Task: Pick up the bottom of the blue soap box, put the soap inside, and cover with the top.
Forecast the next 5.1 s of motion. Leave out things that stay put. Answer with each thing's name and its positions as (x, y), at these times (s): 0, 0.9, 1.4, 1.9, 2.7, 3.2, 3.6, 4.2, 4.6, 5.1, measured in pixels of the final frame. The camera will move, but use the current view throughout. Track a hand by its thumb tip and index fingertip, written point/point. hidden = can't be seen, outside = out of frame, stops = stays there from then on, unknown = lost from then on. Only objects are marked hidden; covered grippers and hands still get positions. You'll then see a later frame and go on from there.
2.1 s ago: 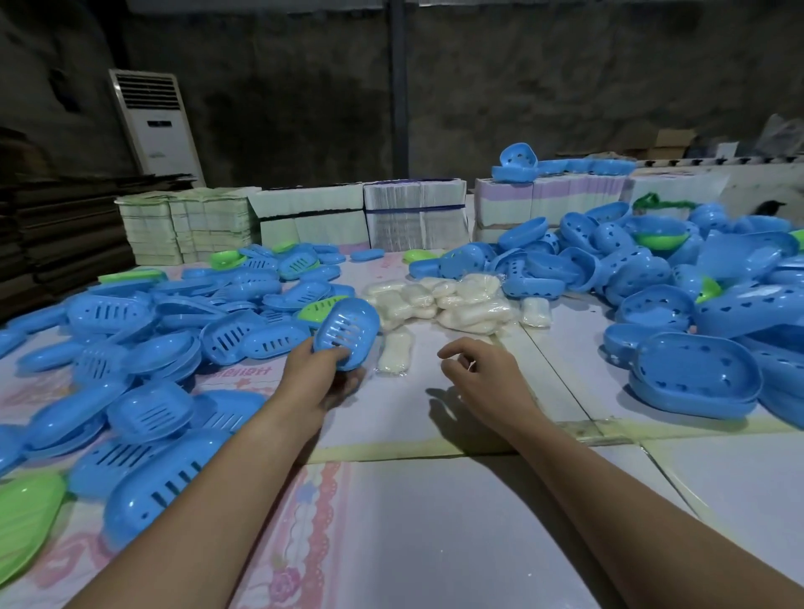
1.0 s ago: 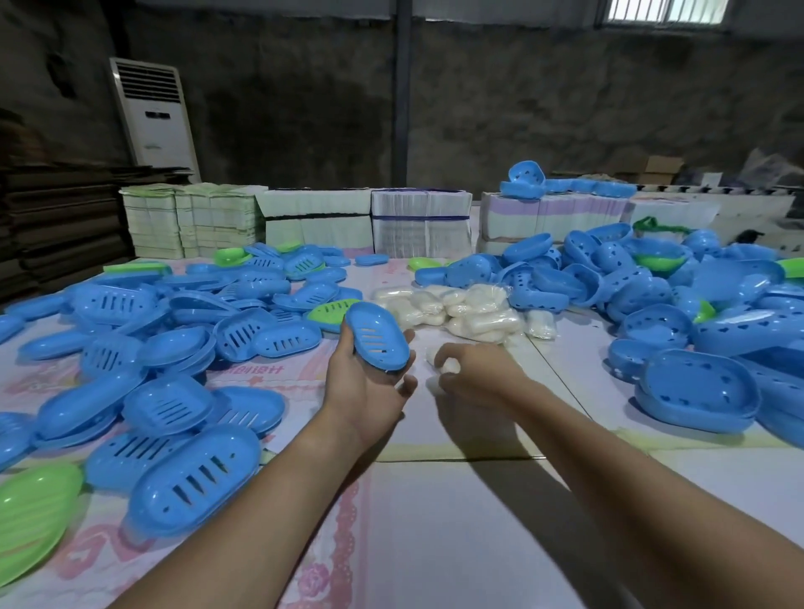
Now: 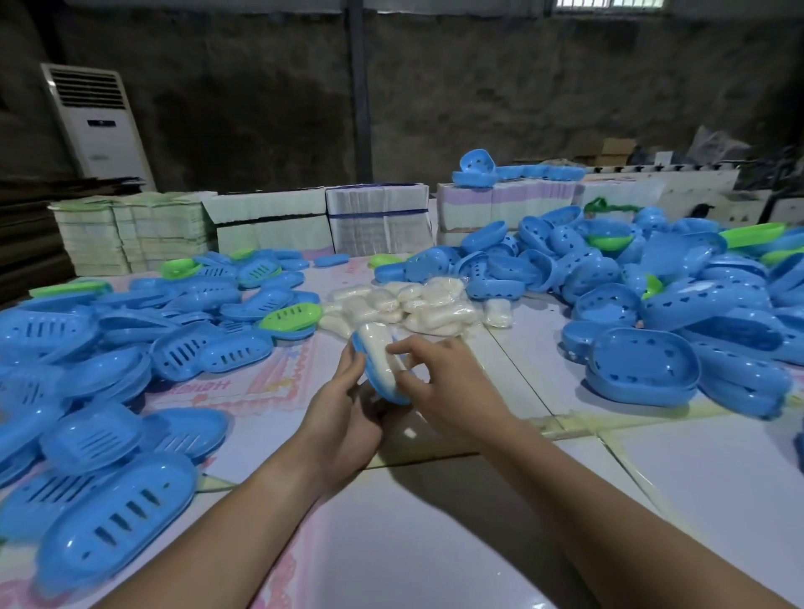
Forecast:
blue slotted soap box bottom: (377, 368) (390, 374) (386, 374) (389, 375) (390, 386) (394, 387) (393, 385) (369, 371) (375, 367) (392, 379)
wrapped white soap bar: (381, 355) (389, 369) (383, 370) (386, 373) (386, 381) (398, 394) (387, 379) (370, 357) (376, 353) hidden
blue perforated soap box lid: (643, 362) (643, 362) (641, 359) (461, 326) (410, 354) (402, 360) (400, 370) (402, 364) (401, 360) (403, 368)
left hand: (370, 348)/(383, 327) (394, 375)/(390, 338) (377, 362)/(384, 347) (387, 366)/(391, 348) (374, 348)/(416, 348) (386, 353)/(398, 335) (382, 351)/(386, 330) (364, 344)/(379, 335) (377, 346)/(376, 325) (389, 356)/(392, 329)
right hand: (397, 369)/(385, 344) (500, 335)/(507, 314) (587, 338)/(606, 336) (451, 331)/(455, 304) (397, 365)/(421, 309) (393, 362)/(403, 313) (392, 363)/(399, 327) (400, 361)/(406, 317) (395, 357)/(409, 309) (397, 363)/(401, 319)

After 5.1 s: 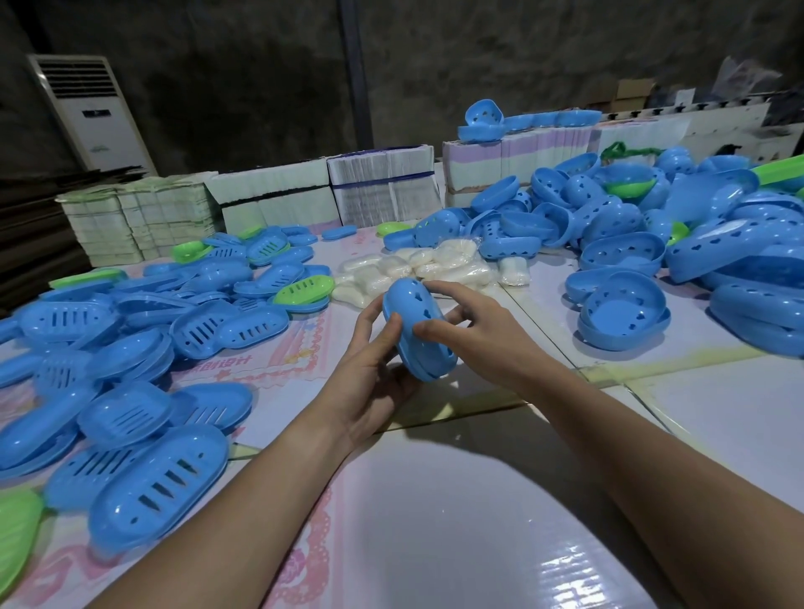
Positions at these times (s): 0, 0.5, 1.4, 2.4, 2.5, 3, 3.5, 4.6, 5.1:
blue slotted soap box bottom: (410, 339) (406, 339) (409, 342) outside outside outside outside hidden hidden
blue perforated soap box lid: (421, 326) (419, 327) (419, 336) outside outside outside outside hidden hidden
blue slotted soap box bottom: (210, 407) (210, 407) (210, 407) hidden hidden hidden hidden (220, 414) (354, 362)
left hand: (405, 318)/(406, 291) (404, 316)/(404, 289) (418, 320)/(412, 297) (402, 317)/(423, 311) (402, 315)/(420, 309) unknown
right hand: (414, 324)/(415, 280) (413, 322)/(415, 278) (419, 333)/(418, 294) outside outside outside (798, 224)/(784, 216) (408, 351)/(397, 347) (413, 349)/(400, 345)

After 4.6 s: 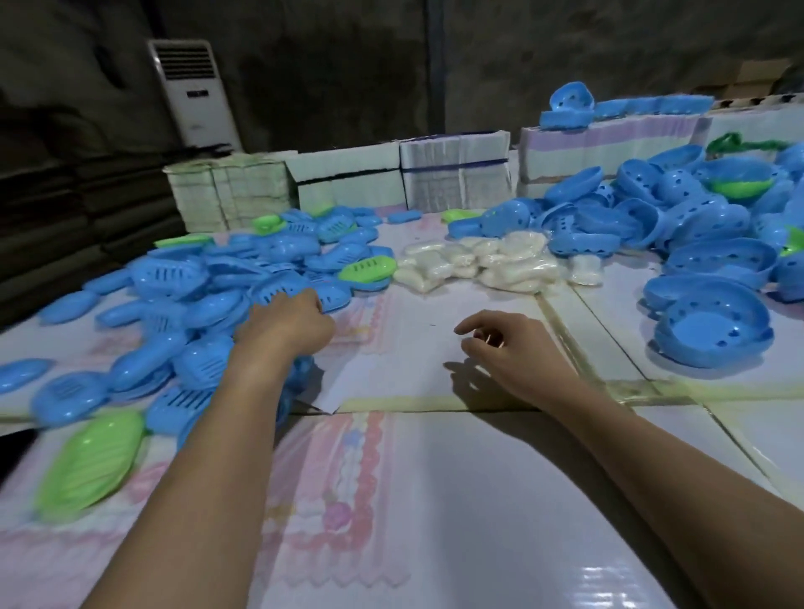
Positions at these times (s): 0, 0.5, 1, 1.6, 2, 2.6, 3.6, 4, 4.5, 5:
blue slotted soap box bottom: (286, 373) (410, 341) (427, 348) (438, 313) (429, 323) (424, 317) (464, 327) (465, 329) (477, 328) (470, 330)
wrapped white soap bar: (521, 272) (521, 272) (521, 272) (521, 272) (522, 271) (541, 273) (462, 323) (457, 327) stops
blue perforated soap box lid: (712, 326) (712, 326) (712, 326) (712, 326) (712, 326) (712, 326) (712, 326) (712, 326) (715, 326) (509, 299)
left hand: (316, 323)/(314, 317) (423, 339)/(444, 334) (407, 346)/(410, 292) (447, 334)/(458, 315) (447, 336)/(439, 298) (428, 305)/(459, 308) (443, 306)/(486, 303) (435, 303)/(492, 320) (433, 305)/(493, 330) (437, 302)/(477, 302)
right hand: (465, 339)/(454, 333) (470, 337)/(457, 332) (475, 335)/(463, 329) (484, 314)/(477, 312) (519, 305)/(514, 264) (521, 289)/(531, 284) (470, 294)/(484, 320) (525, 266)/(544, 295) (664, 309)/(657, 301) (518, 291)/(505, 254)

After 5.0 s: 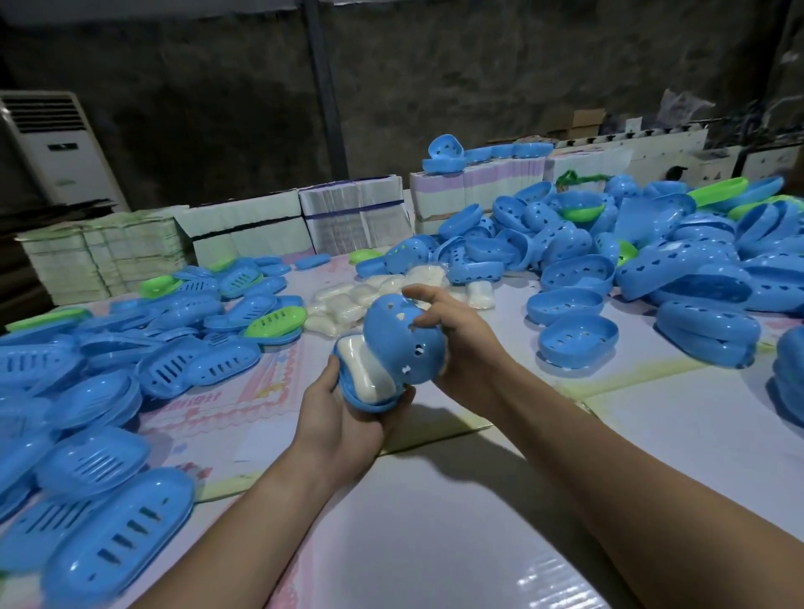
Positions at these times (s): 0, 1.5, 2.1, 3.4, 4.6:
blue slotted soap box bottom: (368, 377) (358, 390) (350, 380) (348, 375) outside
wrapped white soap bar: (366, 369) (366, 386) hidden hidden hidden
blue perforated soap box lid: (404, 339) (377, 357) (364, 366) (361, 364) outside
left hand: (344, 348)/(383, 342) (351, 336)/(391, 345) (345, 336)/(371, 337) (347, 328)/(366, 315) (356, 341)/(400, 342)
right hand: (412, 329)/(396, 296) (362, 352)/(384, 320) (350, 359)/(373, 328) (352, 358)/(369, 326) (797, 325)/outside

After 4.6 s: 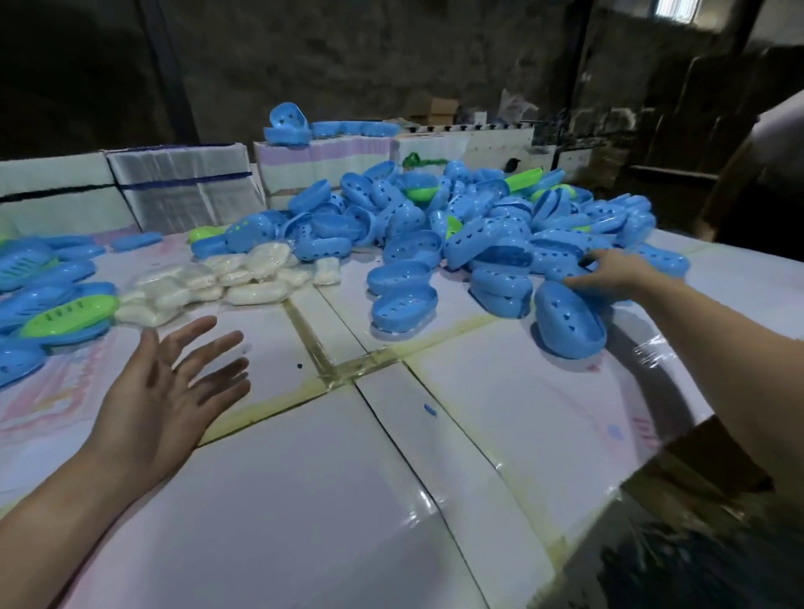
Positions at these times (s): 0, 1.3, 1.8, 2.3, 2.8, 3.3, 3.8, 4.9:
blue slotted soap box bottom: outside outside outside outside (25, 377) (120, 374) (128, 355) (126, 357)
left hand: (158, 325)/(221, 322) (158, 328)/(220, 329) (138, 349)/(144, 349) (28, 384)/(28, 367) (47, 380)/(46, 388) (137, 370)/(142, 372) (138, 384)/(128, 371) (107, 360)/(122, 348)
right hand: (557, 282)/(582, 267) (277, 260)/(266, 261) (201, 351)/(187, 351) (198, 358)/(183, 359) (202, 357)/(186, 359) (204, 353)/(188, 357) (209, 350)/(192, 356) (186, 313)/(192, 255)

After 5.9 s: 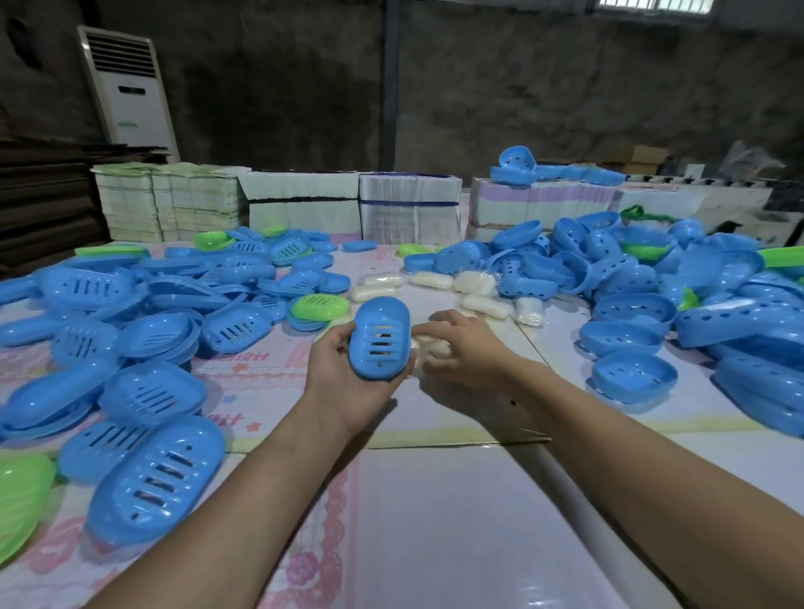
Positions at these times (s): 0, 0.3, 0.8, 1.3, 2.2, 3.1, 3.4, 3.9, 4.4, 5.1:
blue slotted soap box bottom: (379, 338) (389, 345) (389, 346) (395, 341) (438, 385) (424, 372) (419, 373) (431, 376) (431, 382) (426, 378)
wrapped white soap bar: (431, 344) (437, 340) (432, 335) (453, 326) (435, 382) (423, 368) (420, 367) (433, 371) (433, 376) hidden
blue perforated soap box lid: (632, 377) (632, 377) (632, 377) (632, 377) (632, 377) (532, 318) (470, 319) (462, 333) (460, 339) (440, 369)
left hand: (365, 322)/(392, 318) (370, 316)/(407, 325) (370, 319)/(408, 328) (375, 316)/(411, 319) (441, 353)/(452, 340) (418, 344)/(450, 359) (418, 337)/(441, 339) (424, 337)/(460, 346) (429, 338)/(460, 346) (422, 334)/(439, 336)
right hand: (424, 360)/(409, 327) (421, 350)/(429, 326) (441, 327)/(443, 328) (475, 294)/(475, 300) (448, 337)/(454, 325) (525, 327)/(524, 322) (496, 323)/(493, 293) (442, 343)/(458, 308) (457, 338)/(451, 302) (423, 354)/(442, 322)

